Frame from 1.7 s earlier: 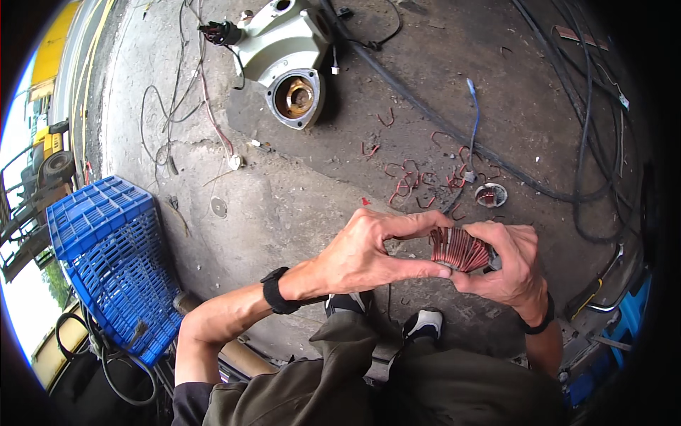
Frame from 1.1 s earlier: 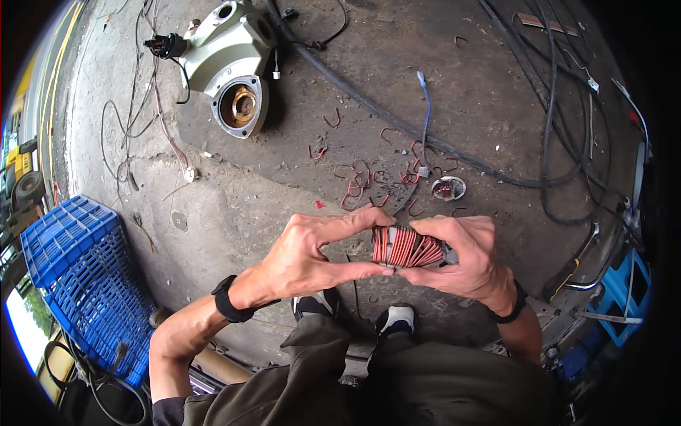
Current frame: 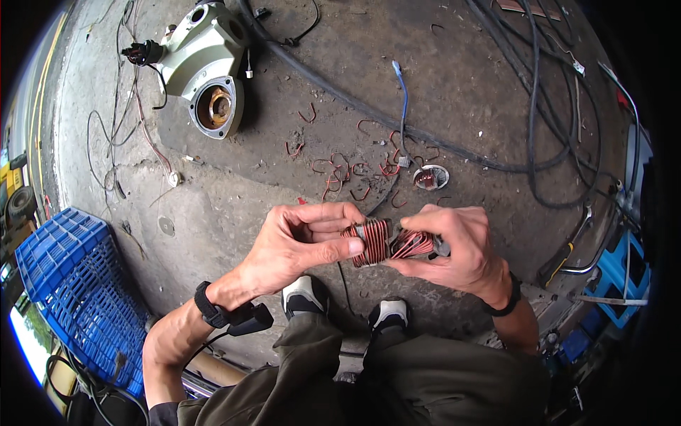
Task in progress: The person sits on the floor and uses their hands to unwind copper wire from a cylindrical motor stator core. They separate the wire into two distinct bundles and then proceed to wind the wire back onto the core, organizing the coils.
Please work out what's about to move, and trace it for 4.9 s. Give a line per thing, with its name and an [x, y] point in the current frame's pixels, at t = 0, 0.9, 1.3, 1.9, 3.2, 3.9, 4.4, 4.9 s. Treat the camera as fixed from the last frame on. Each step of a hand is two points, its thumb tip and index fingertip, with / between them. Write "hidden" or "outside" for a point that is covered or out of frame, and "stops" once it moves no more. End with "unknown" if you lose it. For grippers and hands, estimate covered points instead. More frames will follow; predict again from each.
copper wire coil on core: [383, 243] [373, 228] [374, 231] [374, 243] [358, 248] [362, 252] [369, 233] [383, 246]
small dark pliers: [441, 248] [438, 226] [452, 228] [443, 253] [433, 232] [424, 248] [427, 231] [418, 247]
left hand: [355, 248]/[363, 223] [370, 231]/[359, 219] [368, 246]/[365, 219] [387, 238]/[380, 235] [352, 220]/[373, 238] [369, 219]/[386, 243] [384, 244]/[377, 219] [370, 266]/[375, 239]
right hand: [390, 259]/[411, 226] [400, 264]/[401, 225] [418, 255]/[404, 227] [410, 225]/[395, 231] [404, 231]/[403, 237] [383, 273]/[387, 243] [393, 246]/[401, 241] [379, 261]/[398, 221]

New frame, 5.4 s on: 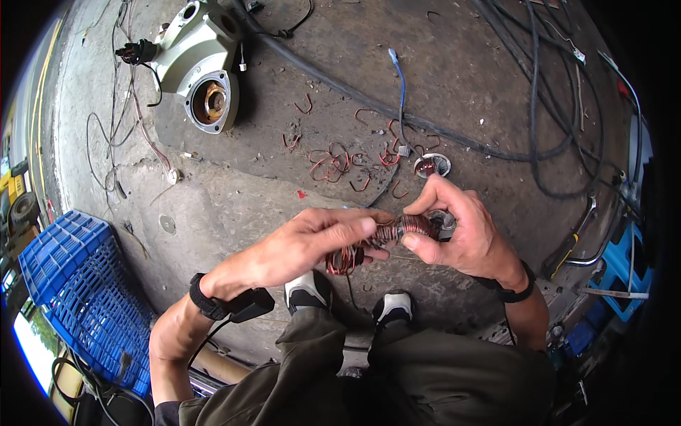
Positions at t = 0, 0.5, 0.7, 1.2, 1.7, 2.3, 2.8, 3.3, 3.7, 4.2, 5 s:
copper wire coil on core: [383, 233] [403, 215] [411, 203] [400, 195] [388, 225] [365, 201] [482, 213] [461, 238] [493, 230] [502, 220] [468, 207]
small dark pliers: [443, 224] [467, 209] [475, 202] [457, 229] [445, 251] [419, 234] [453, 259] [477, 277] [493, 278] [496, 277] [478, 260]
left hand: [370, 227]/[381, 219] [338, 211]/[363, 181] [340, 195]/[353, 167] [378, 223]/[374, 167] [363, 238]/[370, 193] [350, 218]/[344, 184] [352, 231]/[363, 221] [354, 240]/[365, 234] [351, 244]/[362, 239] [363, 248]/[374, 243] [371, 254]/[381, 247]
right hand: [405, 242]/[419, 214] [427, 222]/[444, 192] [436, 211]/[453, 183] [440, 190]/[433, 195] [414, 212]/[403, 255] [382, 248]/[386, 231] [469, 231]/[468, 235] [476, 232]/[455, 249] [502, 246]/[474, 247] [514, 245]/[480, 245] [478, 217]/[458, 227]

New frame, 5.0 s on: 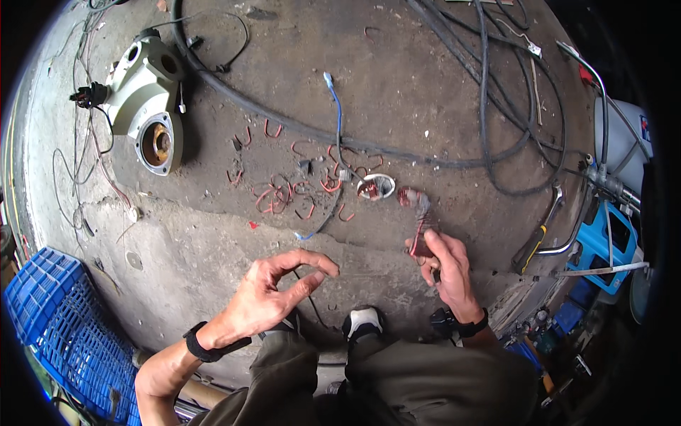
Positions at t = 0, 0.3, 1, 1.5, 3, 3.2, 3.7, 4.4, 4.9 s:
copper wire coil on core: [419, 222] [467, 253] [369, 254] [353, 273] [352, 266] [344, 259] [347, 271] [343, 296] [346, 293]
small dark pliers: [435, 272] [443, 288] [408, 285] hidden hidden hidden hidden hidden hidden
left hand: [321, 282]/[332, 273] [322, 281]/[332, 273] [349, 266]/[353, 223] [340, 307]/[345, 250] [343, 291]/[350, 260] [338, 293]/[343, 257] [340, 314]/[349, 268] [333, 314]/[337, 291] [344, 315]/[345, 290]
right hand: [431, 230]/[411, 242] [454, 256]/[428, 259] [376, 287]/[374, 271] [364, 301]/[365, 248] [348, 284]/[360, 265] [348, 285]/[357, 258] [355, 301]/[364, 278] [348, 319]/[360, 281] [349, 323]/[365, 296]

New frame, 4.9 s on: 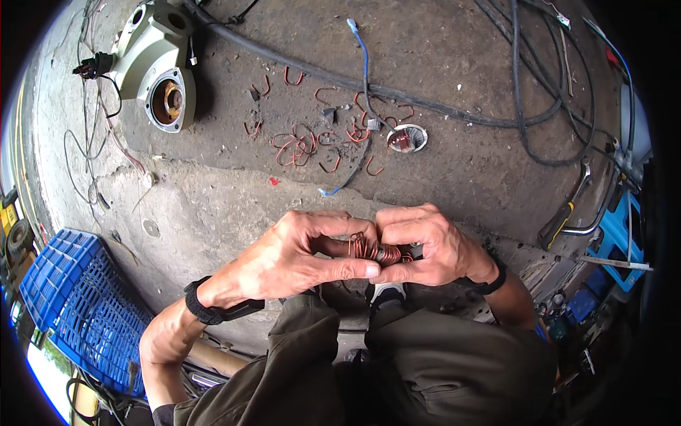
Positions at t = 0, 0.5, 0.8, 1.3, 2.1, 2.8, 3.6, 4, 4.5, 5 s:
copper wire coil on core: [375, 251] [374, 244] [377, 253] [375, 250] [378, 242] [386, 255] [375, 240] [372, 247] [378, 255] [384, 274]
small dark pliers: hidden [422, 239] [416, 250] [423, 252] [434, 242] [423, 257] hidden hidden [438, 251] hidden
left hand: [372, 276]/[373, 248] [360, 249]/[364, 241] [370, 265]/[367, 246] [364, 244]/[368, 235] [328, 230]/[337, 230] [362, 249]/[354, 261] [332, 244]/[333, 275] [320, 231]/[308, 263] [352, 280]/[363, 243] [348, 282]/[348, 267]
right hand: [376, 285]/[394, 255] [382, 278]/[392, 249] [378, 288]/[382, 251] [386, 280]/[387, 248] [396, 260]/[395, 235] [388, 273]/[382, 245] [376, 251]/[379, 229] [390, 261]/[390, 236] [400, 270]/[397, 244] [383, 288]/[382, 265]

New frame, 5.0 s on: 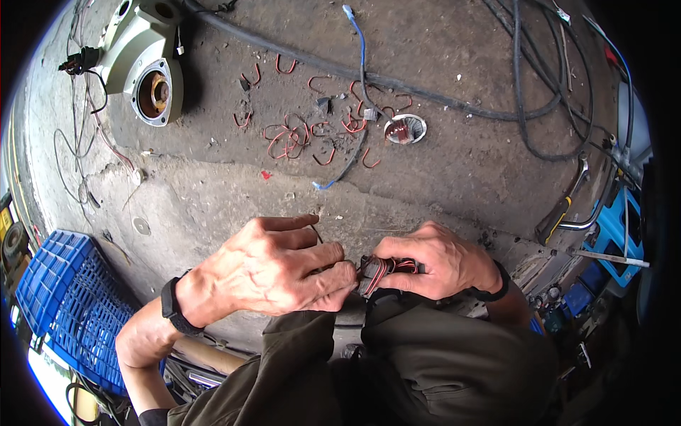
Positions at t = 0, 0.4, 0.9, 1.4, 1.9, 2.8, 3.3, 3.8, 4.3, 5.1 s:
copper wire coil on core: [381, 272] [373, 261] [376, 241] [381, 260] [373, 259] [346, 235] [347, 239] [354, 247] [360, 248] [355, 234]
small dark pliers: hidden hidden hidden hidden [418, 257] [430, 245] [413, 255] hidden hidden [419, 223]
left hand: [344, 281]/[343, 265] [326, 253]/[322, 252] [299, 254]/[291, 251] [273, 250]/[262, 252] [279, 241]/[269, 251] [242, 198]/[297, 195] [322, 221]/[324, 209] [350, 257]/[339, 234] [359, 261]/[341, 257] [308, 242]/[305, 241]
right hand: [380, 286]/[379, 262] [384, 274]/[382, 251] [384, 251]/[383, 232] [390, 274]/[391, 255] [384, 282]/[380, 254] [401, 278]/[384, 254] [383, 277]/[375, 256] [371, 266]/[366, 240] [364, 263]/[362, 241] [379, 260]/[372, 221]

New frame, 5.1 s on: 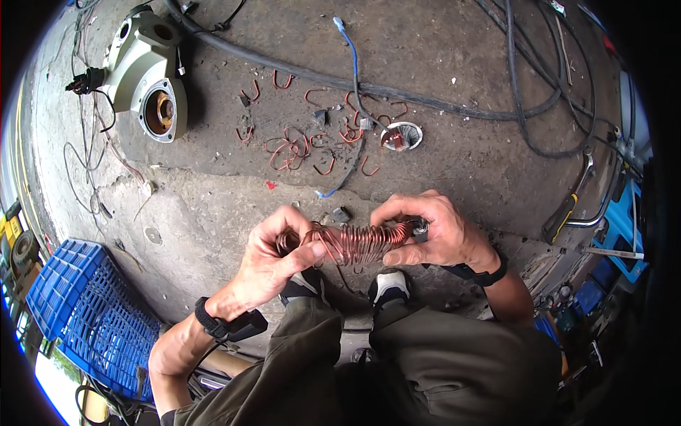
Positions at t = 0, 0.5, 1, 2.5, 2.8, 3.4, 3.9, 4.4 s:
copper wire coil on core: [356, 241] [356, 255] [357, 267] [348, 266] [349, 280] [357, 254] stops
small dark pliers: [419, 228] [401, 248] [405, 263] [408, 265] [415, 287] [414, 256] stops
left hand: [311, 248]/[308, 248] [369, 274]/[357, 267] [373, 282]/[366, 289] [345, 255]/[342, 269] [334, 262]/[331, 278] [341, 245]/[359, 230] [354, 252]/[361, 266] [332, 241]/[327, 266]
right hand: [380, 265]/[373, 227] [371, 281]/[371, 252] [376, 290]/[378, 272] [386, 289]/[364, 267] [397, 299]/[384, 274] [398, 269]/[381, 250] [392, 275]/[384, 259] [389, 266]/[376, 240]

